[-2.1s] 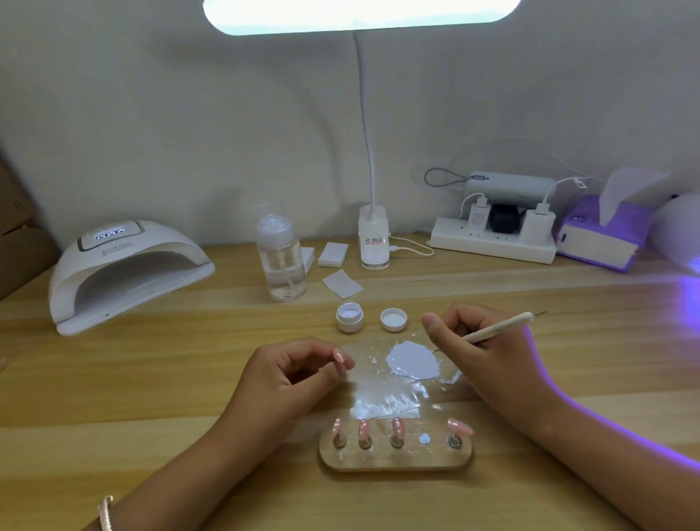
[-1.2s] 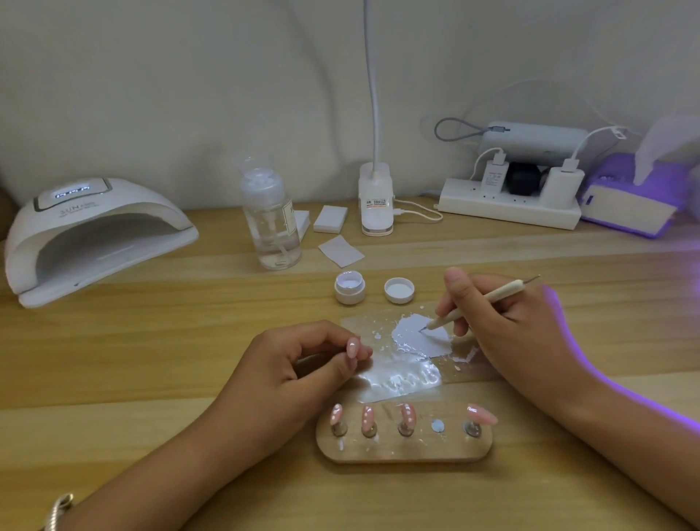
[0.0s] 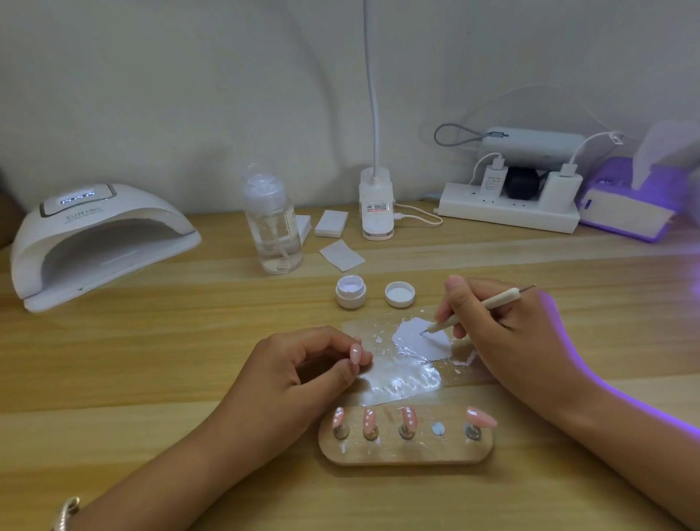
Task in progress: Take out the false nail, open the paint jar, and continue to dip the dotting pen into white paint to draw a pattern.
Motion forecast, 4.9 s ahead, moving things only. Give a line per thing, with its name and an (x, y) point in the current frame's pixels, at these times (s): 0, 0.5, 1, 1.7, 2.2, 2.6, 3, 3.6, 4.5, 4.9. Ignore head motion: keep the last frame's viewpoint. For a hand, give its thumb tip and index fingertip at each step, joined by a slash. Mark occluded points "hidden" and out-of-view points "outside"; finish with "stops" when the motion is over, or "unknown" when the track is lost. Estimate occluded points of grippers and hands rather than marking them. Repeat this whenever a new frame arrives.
white dotting pen: (477, 310) (488, 303) (493, 263) (417, 265) (414, 267) (415, 267) (415, 266) (433, 228) (432, 258) (432, 262)
left hand: (354, 363)/(367, 365) (356, 355)/(367, 353) (356, 360)/(366, 357) (352, 348)/(366, 342) (355, 347)/(369, 342) (354, 348)/(367, 343) (355, 347)/(368, 347) (353, 345)/(367, 342) (356, 353)/(367, 355) (354, 350)/(366, 345)
right hand: (451, 276)/(441, 320) (466, 265)/(444, 305) (411, 244)/(425, 282) (333, 272)/(362, 312) (331, 275)/(357, 316) (329, 277)/(359, 317) (329, 280)/(359, 318) (362, 221)/(397, 254) (385, 260)/(410, 298) (338, 265)/(369, 306)

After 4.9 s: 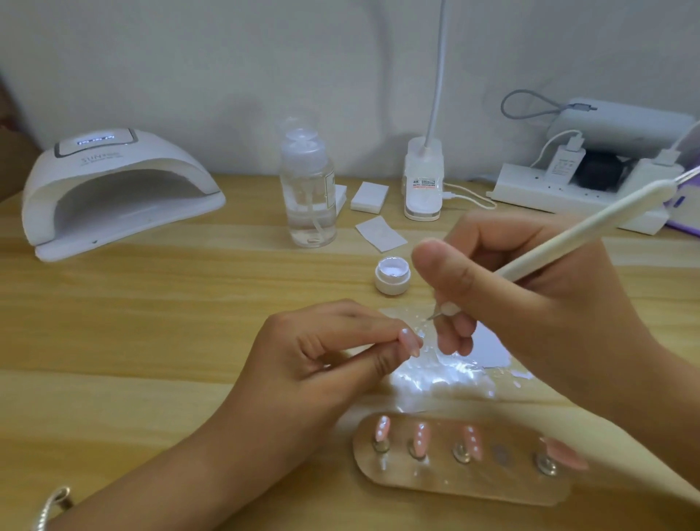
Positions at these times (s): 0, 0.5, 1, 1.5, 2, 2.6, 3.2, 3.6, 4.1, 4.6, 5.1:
white dotting pen: (556, 249) (530, 261) (530, 263) (531, 261) (534, 260) (517, 241) (501, 263) (501, 266) (550, 224) (551, 276) (545, 283)
right hand: (414, 240)/(445, 298) (409, 250)/(431, 317) (398, 257)/(423, 318) (398, 262)/(423, 318) (402, 263)/(426, 321) (442, 242)/(471, 287) (439, 269)/(476, 316) (441, 270)/(472, 317) (470, 191)/(459, 263) (408, 259)/(434, 323) (409, 262)/(423, 323)

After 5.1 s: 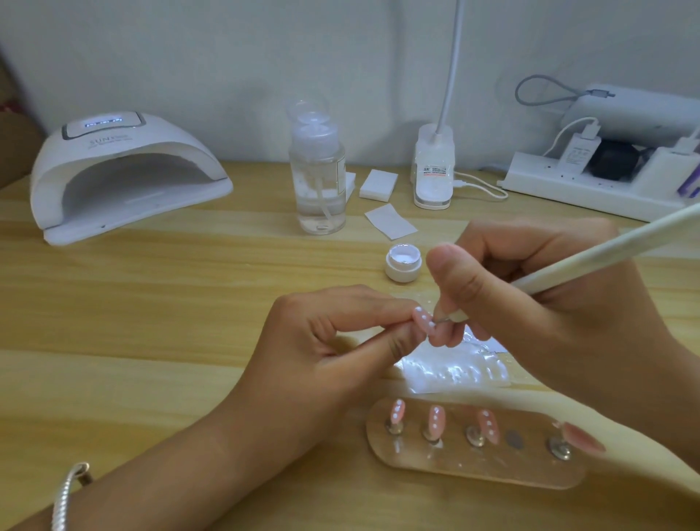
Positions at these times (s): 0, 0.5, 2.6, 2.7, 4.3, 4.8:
pink false nail on metal stand: (424, 321) (423, 321) hidden hidden (515, 428) (515, 428)

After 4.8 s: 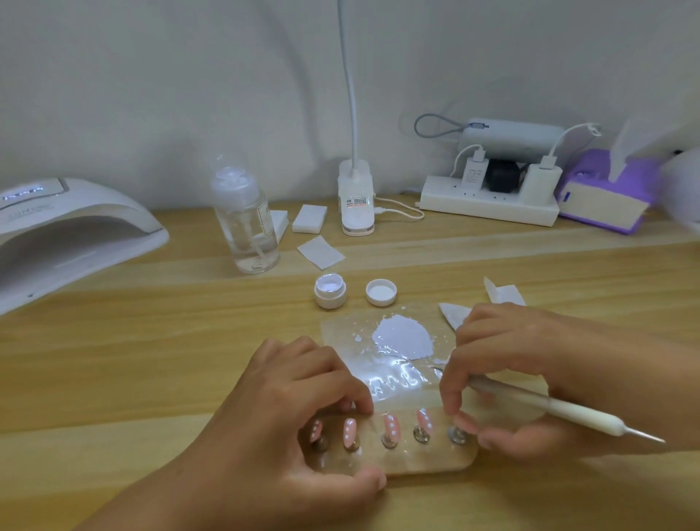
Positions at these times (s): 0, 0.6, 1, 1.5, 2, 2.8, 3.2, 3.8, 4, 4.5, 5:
white dotting pen: hidden hidden hidden hidden (418, 326) (459, 307) (462, 306) (476, 278) (450, 244) (397, 249) (396, 253)
larger pink false nail on metal stand: hidden hidden hidden hidden (330, 339) (338, 362) (339, 365) (340, 358) (332, 348) (328, 337) (326, 339)

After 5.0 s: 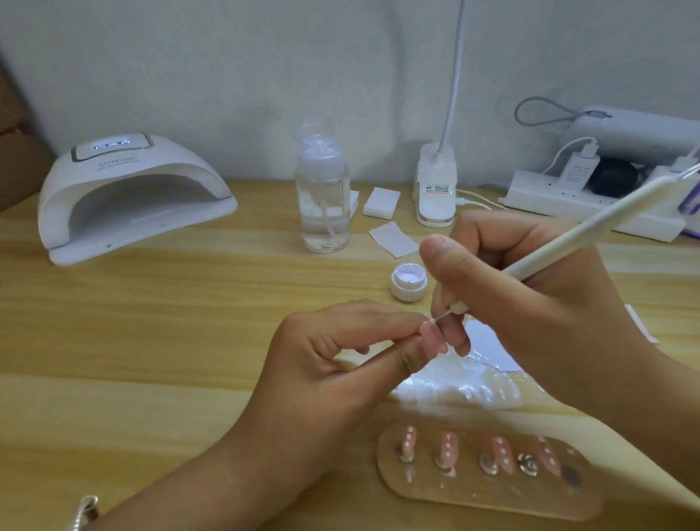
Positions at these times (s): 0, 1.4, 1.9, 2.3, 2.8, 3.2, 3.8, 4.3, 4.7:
white dotting pen: (563, 245) (620, 189) (529, 271) (529, 272) (554, 248) (608, 284) (586, 295) stops
larger pink false nail on metal stand: (433, 337) (433, 337) (429, 357) (430, 357) (431, 351) (436, 347) stops
left hand: (441, 338)/(455, 338) (439, 344)/(450, 332) (429, 367)/(444, 366) (442, 363)/(446, 362) (431, 361)/(446, 367) (439, 354)/(445, 349) (439, 350)/(449, 348) stops
right hand: (429, 240)/(464, 301) (504, 149)/(532, 218) (461, 284)/(505, 323) (465, 280)/(512, 314) (472, 233)/(482, 285) (480, 243)/(505, 316) (450, 265)/(475, 329) (442, 271)/(463, 330) (444, 273)/(464, 332)

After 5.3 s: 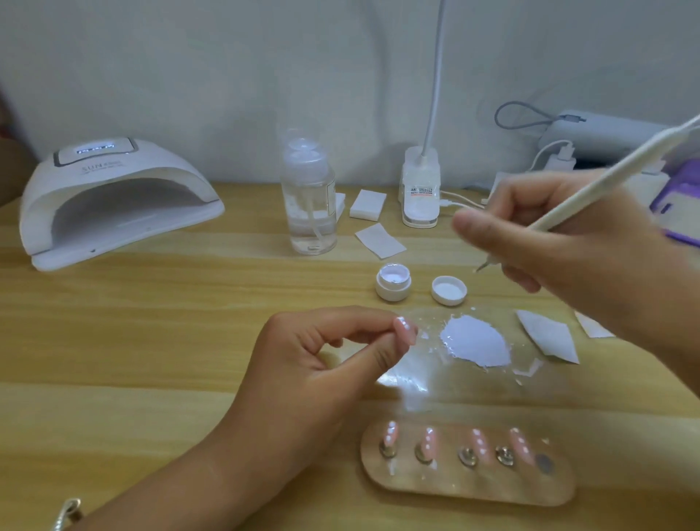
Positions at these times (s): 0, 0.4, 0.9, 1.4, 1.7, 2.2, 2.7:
white dotting pen: (580, 199) (506, 271) (503, 270) (563, 233) (571, 281) (557, 291) (553, 289)
larger pink false nail on metal stand: (405, 331) (410, 352) (411, 354) (417, 352) (415, 343) stops
left hand: (416, 339)/(420, 329) (406, 363)/(420, 358) (409, 363)/(423, 358) (424, 360)/(431, 358) (425, 350)/(432, 341) (420, 346)/(432, 336) (420, 341)/(431, 335)
right hand: (457, 203)/(497, 253) (445, 281)/(493, 313) (445, 281)/(490, 310) (460, 210)/(466, 273) (435, 267)/(459, 324) (427, 270)/(453, 325) (420, 272)/(445, 327)

